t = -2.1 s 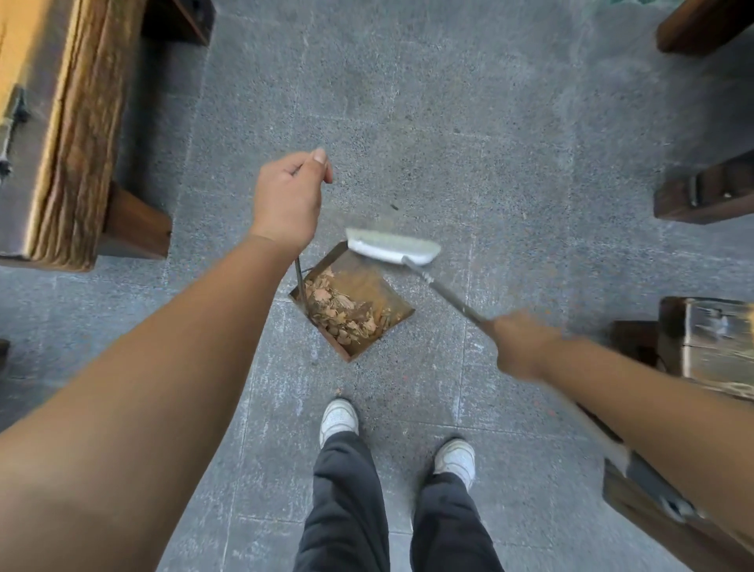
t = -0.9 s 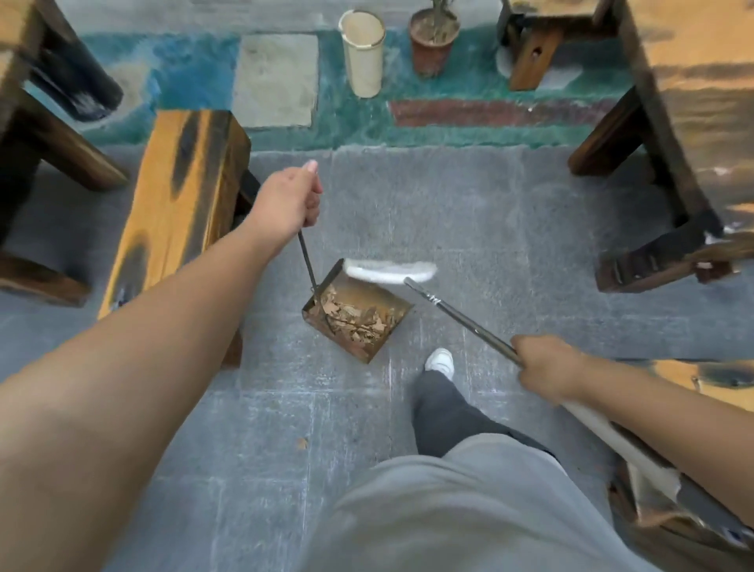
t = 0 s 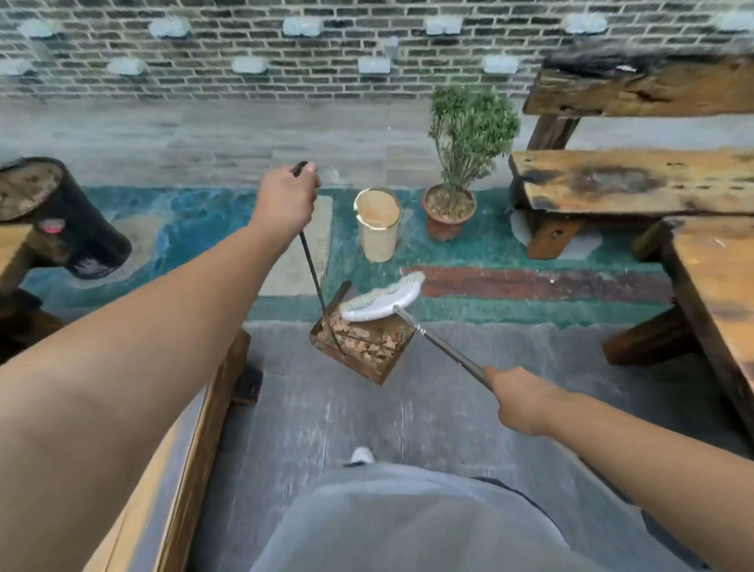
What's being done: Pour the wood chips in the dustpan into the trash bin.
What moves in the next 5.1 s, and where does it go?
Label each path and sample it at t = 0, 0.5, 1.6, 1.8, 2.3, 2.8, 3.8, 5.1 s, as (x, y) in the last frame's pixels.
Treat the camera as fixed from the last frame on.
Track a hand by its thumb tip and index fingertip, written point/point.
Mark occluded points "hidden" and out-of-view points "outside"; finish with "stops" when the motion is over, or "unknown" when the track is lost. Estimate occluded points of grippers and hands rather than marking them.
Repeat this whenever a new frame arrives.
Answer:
white broom with metal handle: (445, 347) (431, 187) (386, 134) (392, 140) (398, 140) (375, 115) (376, 119) (372, 112)
brown long-handled dustpan: (359, 336) (364, 158) (342, 79) (339, 77) (338, 77) (345, 76) stops
pile of wood chips: (363, 342) (368, 128) (337, 49) (337, 50) (342, 54) (348, 57) stops
left hand: (310, 169)/(317, 188) (348, 42)/(347, 57) (368, 39)/(361, 50) (368, 43)/(362, 53) (368, 44)/(364, 54) (368, 43)/(366, 51) (369, 46)/(368, 53) (365, 53)/(363, 60)
right hand: (509, 398)/(489, 385) (478, 212)/(459, 204) (399, 151)/(399, 147) (400, 157)/(406, 154) (410, 154)/(407, 159) (381, 128)/(380, 134) (388, 132)/(387, 135) (389, 126)/(386, 128)

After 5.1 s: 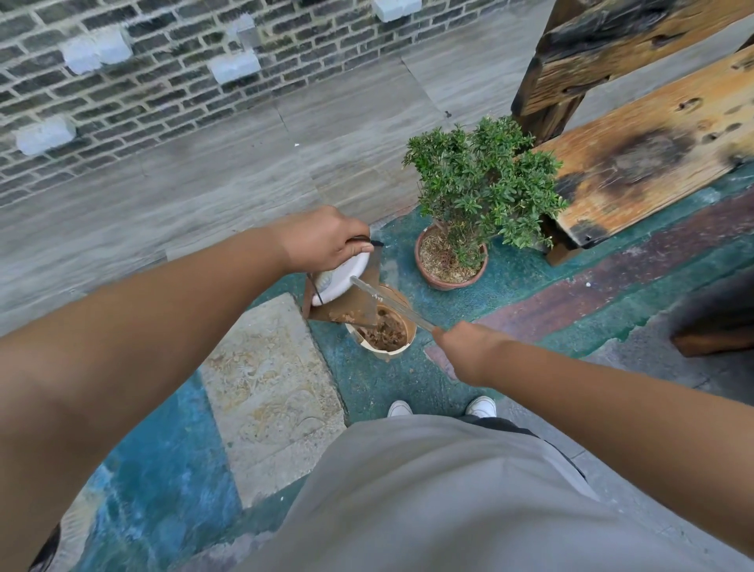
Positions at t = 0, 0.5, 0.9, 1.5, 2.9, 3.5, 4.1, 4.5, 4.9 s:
white broom with metal handle: (403, 311) (456, 330) (461, 319) (454, 351) (486, 344) (435, 345) (511, 374) (676, 464) outside
brown long-handled dustpan: (342, 295) (331, 291) (329, 285) (338, 293) (322, 292) (331, 289) (369, 297) (557, 380) outside
left hand: (367, 245)/(358, 247) (362, 248)/(351, 248) (359, 237)/(350, 240) (365, 234)/(354, 237) (369, 247)/(356, 245) (371, 242)/(360, 242) (404, 191)/(394, 192) (674, 296)/(626, 297) outside
right hand: (465, 349)/(441, 332) (522, 369)/(497, 351) (516, 353)/(490, 342) (516, 387)/(483, 371) (561, 389)/(527, 366) (493, 388)/(473, 369) (558, 435)/(540, 403) (710, 500)/(691, 469) outside

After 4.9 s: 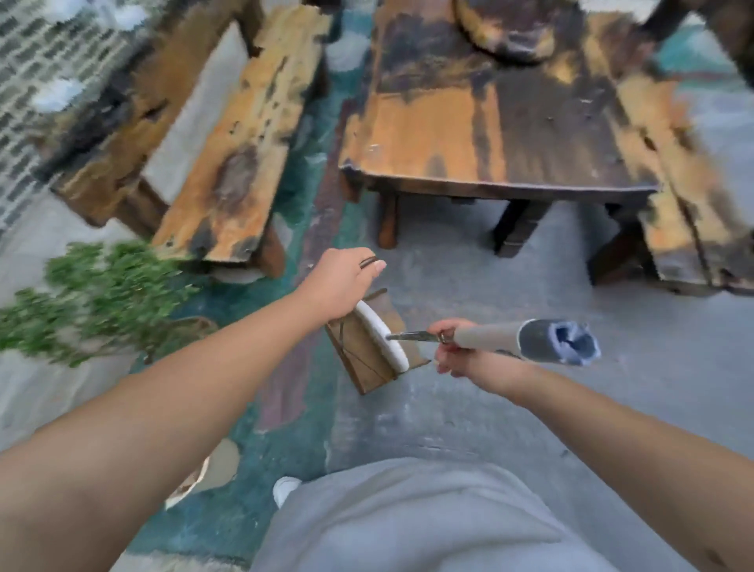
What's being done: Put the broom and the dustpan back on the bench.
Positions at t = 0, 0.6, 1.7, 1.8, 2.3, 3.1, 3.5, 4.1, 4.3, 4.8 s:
white broom with metal handle: (442, 337) (717, 330) outside outside outside outside outside outside outside outside
brown long-handled dustpan: (371, 344) (615, 326) outside outside outside outside outside outside stops
left hand: (380, 260)/(359, 280) (701, 242)/(684, 253) outside outside outside outside outside outside outside outside
right hand: (436, 359)/(428, 337) (719, 332)/(712, 334) outside outside outside outside outside outside outside outside

